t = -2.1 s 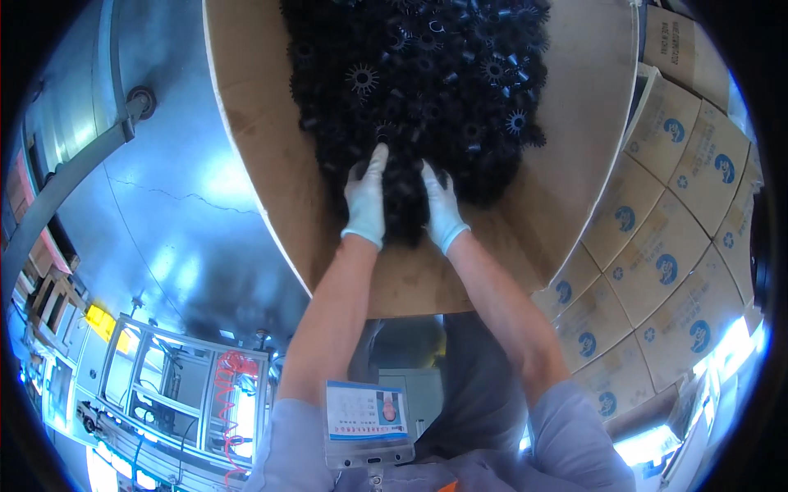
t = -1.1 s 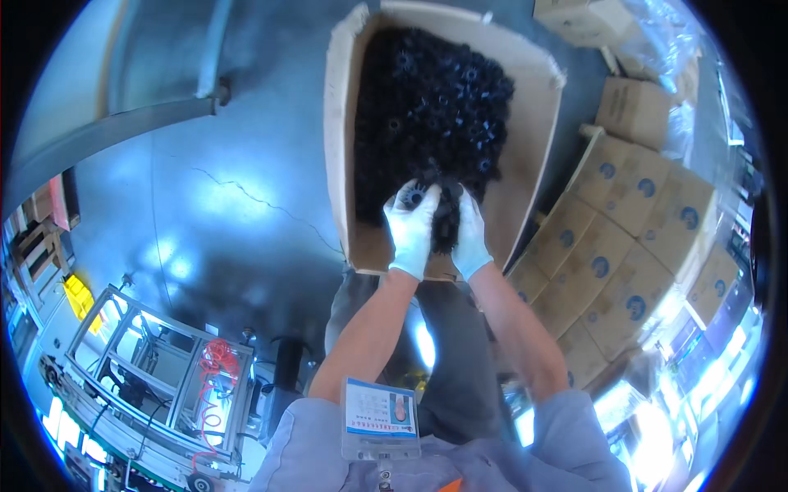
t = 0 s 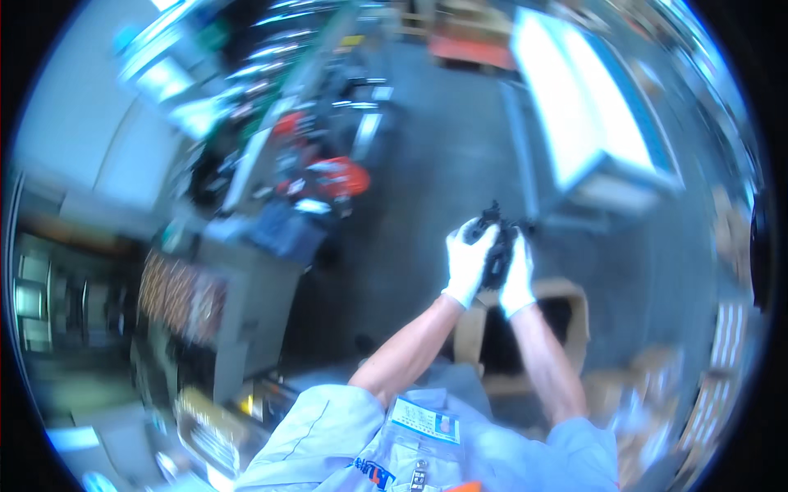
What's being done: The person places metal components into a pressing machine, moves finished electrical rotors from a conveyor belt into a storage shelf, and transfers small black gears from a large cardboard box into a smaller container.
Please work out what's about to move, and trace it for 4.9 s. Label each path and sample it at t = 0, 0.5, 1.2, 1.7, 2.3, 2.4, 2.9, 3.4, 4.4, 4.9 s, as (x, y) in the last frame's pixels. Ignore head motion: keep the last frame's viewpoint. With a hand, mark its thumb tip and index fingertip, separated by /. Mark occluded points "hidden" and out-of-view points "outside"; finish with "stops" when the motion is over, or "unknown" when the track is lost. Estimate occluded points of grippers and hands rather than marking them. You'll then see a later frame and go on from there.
handful of black gears: (495, 248) (135, 311) (156, 336) hidden hidden hidden hidden hidden hidden hidden
assembled steel rotor: hidden (126, 299) (126, 299) (126, 299) (123, 299) (115, 294) (195, 202) (238, 134) hidden hidden
copper commutator ring: hidden hidden hidden hidden (170, 322) (148, 330) (126, 310) (131, 315) (125, 307) hidden
left hand: (494, 229)/(489, 222) (115, 313)/(116, 308) (158, 344)/(154, 344) (145, 337)/(135, 330) (182, 322)/(179, 322) (160, 335)/(156, 336) (131, 308)/(129, 307) (136, 311)/(134, 313) (156, 414)/(150, 409) (167, 399)/(156, 395)
right hand: (517, 232)/(510, 226) (117, 291)/(125, 284) (149, 332)/(155, 321) (150, 320)/(148, 313) (122, 318)/(121, 301) (115, 312)/(114, 296) (190, 218)/(193, 193) (233, 145)/(237, 119) (179, 385)/(181, 384) (151, 336)/(149, 337)

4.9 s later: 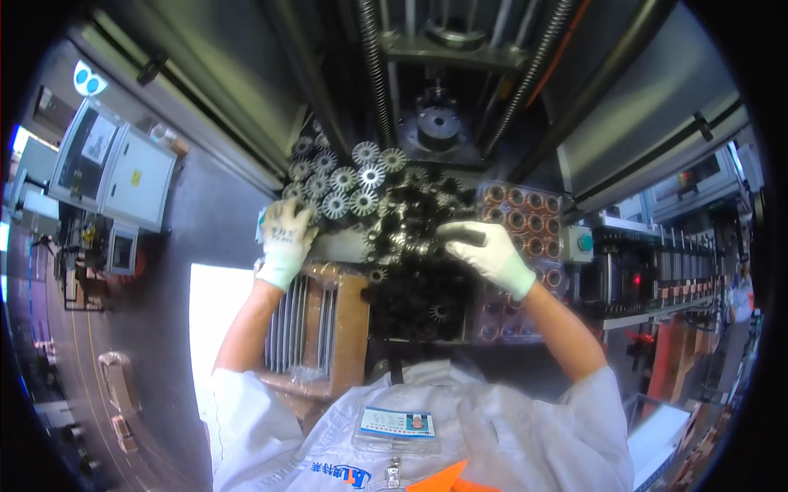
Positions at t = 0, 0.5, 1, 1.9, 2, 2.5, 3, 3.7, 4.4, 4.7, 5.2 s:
black plastic gear: (448, 239) (456, 76) (445, 98) hidden hidden hidden hidden hidden hidden hidden hidden
slotted steel rotor core: (295, 204) (305, 212) (425, 100) (447, 99) stops
black plastic gear: hidden hidden hidden hidden hidden (411, 203) (448, 83) (450, 88) (450, 88) (450, 88) hidden
steel shaft: hidden hidden hidden hidden hidden (316, 321) (303, 326) (432, 26) hidden hidden hidden
left hand: (312, 231)/(310, 212) (304, 235)/(288, 222) (420, 118)/(402, 101) (368, 165)/(354, 142) (308, 261)/(299, 254) (325, 301)/(316, 292) (310, 344)/(311, 337) (454, 58)/(450, 57) (456, 20)/(441, 3) (464, 299)/(467, 275) (494, 303)/(498, 290)
right hand: (451, 246)/(440, 231) (473, 78)/(466, 64) (463, 101)/(468, 83) (370, 290)/(365, 288) (367, 299)/(363, 298) (422, 217)/(416, 207) (459, 86)/(450, 75) (513, 195)/(505, 173) (617, 260)/(625, 238) (574, 256)/(570, 241) (642, 355)/(658, 349)

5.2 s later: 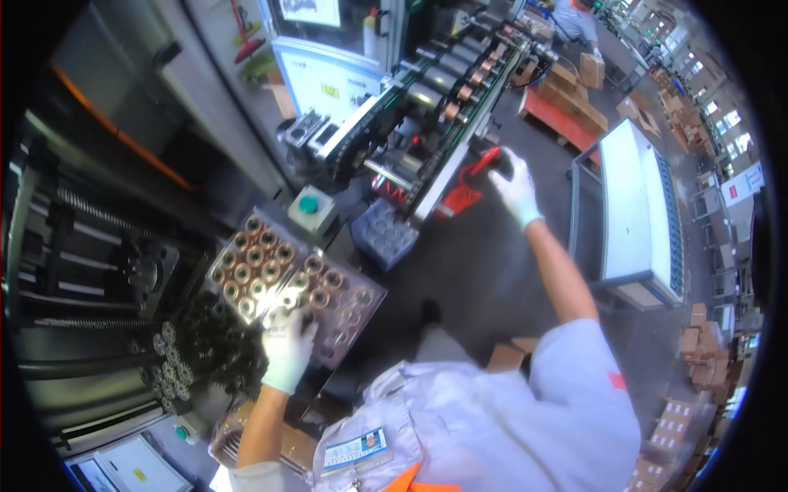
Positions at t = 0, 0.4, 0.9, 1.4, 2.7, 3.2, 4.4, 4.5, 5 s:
copper commutator ring: (291, 312) (321, 290) (473, 141) (512, 77) (562, 225) (511, 271) (272, 429) (270, 439) (236, 422)
red air blow gun: (490, 157) (539, 131) (565, 127) (566, 83) (549, 135) (524, 123) (461, 179) stops
left hand: (313, 328)/(303, 318) (298, 303)/(297, 306) (434, 165)/(428, 170) (485, 96)/(477, 96) (536, 248)/(521, 251) (477, 292)/(466, 287) (288, 421)/(286, 411) (288, 433)/(285, 422) (254, 416)/(259, 403)
right hand: (494, 176)/(502, 150) (538, 127)/(533, 125) (563, 127)/(565, 127) (562, 84)/(563, 84) (553, 148)/(542, 138) (521, 128)/(516, 119) (175, 299)/(168, 261) (167, 290)/(167, 252) (155, 279)/(153, 248)

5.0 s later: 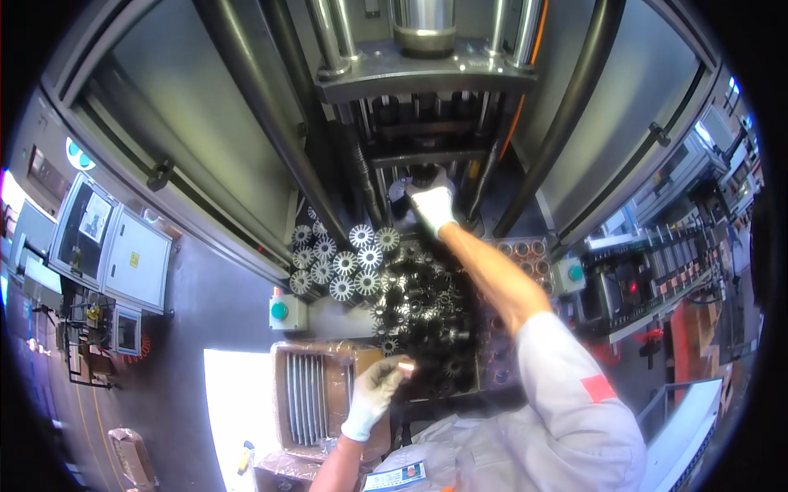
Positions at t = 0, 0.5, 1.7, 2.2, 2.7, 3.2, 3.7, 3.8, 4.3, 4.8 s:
copper commutator ring: (405, 368) (423, 223) (423, 201) (421, 207) (421, 207) hidden hidden hidden hidden hidden
assembled steel rotor: (425, 180) (469, 282) hidden hidden hidden hidden hidden hidden hidden hidden
black plastic gear: hidden hidden hidden hidden (420, 273) (444, 281) (431, 157) (424, 159) hidden hidden
slotted steel rotor core: hidden hidden hidden (301, 281) (301, 281) (306, 282) (338, 303) (343, 296) (414, 171) (422, 172)
left hand: (401, 371)/(403, 363) (413, 228)/(407, 223) (418, 219)/(414, 201) (274, 324)/(275, 298) (275, 329)/(278, 304) (341, 305)/(342, 286) (337, 325)/(325, 313) (340, 318)/(328, 308) (414, 188)/(400, 174) (426, 183)/(418, 169)
right hand: (409, 187)/(430, 166) (463, 307)/(462, 290) (536, 346)/(529, 329) (432, 216)/(423, 189) (434, 286)/(426, 281) (454, 284)/(442, 273) (445, 155)/(433, 142) (438, 159)/(424, 147) (456, 231)/(450, 214) (463, 297)/(454, 281)

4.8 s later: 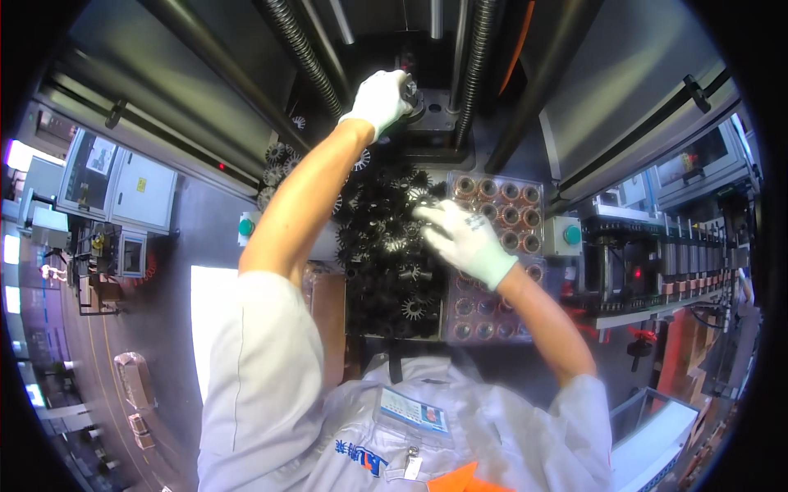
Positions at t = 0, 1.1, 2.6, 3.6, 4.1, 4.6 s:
slotted steel rotor core: (404, 91) (387, 97) (387, 97) (387, 97) hidden hidden
black plastic gear: (420, 221) (362, 215) (378, 85) (378, 85) hidden hidden
steel shaft: hidden (294, 311) outside hidden hidden hidden
left hand: (408, 104)/(402, 88) (302, 297)/(296, 284) outside/(365, 3) (556, 385)/(557, 365) (621, 407)/(620, 397) (704, 372)/(701, 352)
right hand: (427, 233)/(420, 213) (372, 222)/(364, 211) (561, 308)/(558, 294) (607, 333)/(610, 320) (628, 399)/(628, 391) (676, 385)/(674, 380)

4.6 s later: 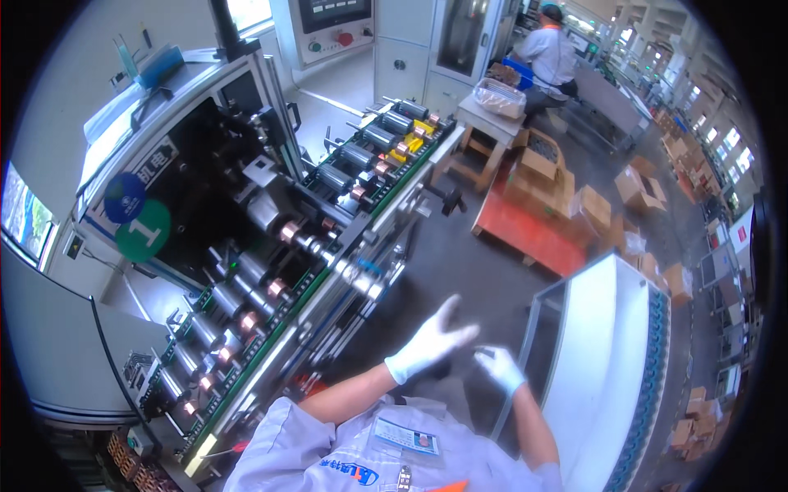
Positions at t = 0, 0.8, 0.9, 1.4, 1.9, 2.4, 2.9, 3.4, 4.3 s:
pair of teal-ended rotors: (366, 148) (368, 149) (364, 156) (378, 129) (413, 105) (550, 148) (677, 269) (670, 367) (615, 435)
pair of teal-ended rotors: (403, 118) (412, 114) (409, 115) (407, 99) (419, 99) (519, 128) (621, 274) (634, 382) (594, 455)
left hand: (472, 331)/(452, 298) (359, 152)/(346, 175) (356, 162)/(349, 179) (365, 141)/(369, 143) (419, 117)/(400, 125) (557, 159)/(532, 180) (657, 253)/(645, 276) (654, 345)/(641, 364) (603, 434)/(595, 438)
right hand: (478, 356)/(475, 348) (414, 113)/(413, 115) (406, 117)/(404, 120) (400, 109)/(397, 118) (418, 115)/(399, 120) (518, 123)/(505, 159) (618, 238)/(611, 276) (643, 373)/(627, 380) (597, 452)/(589, 449)

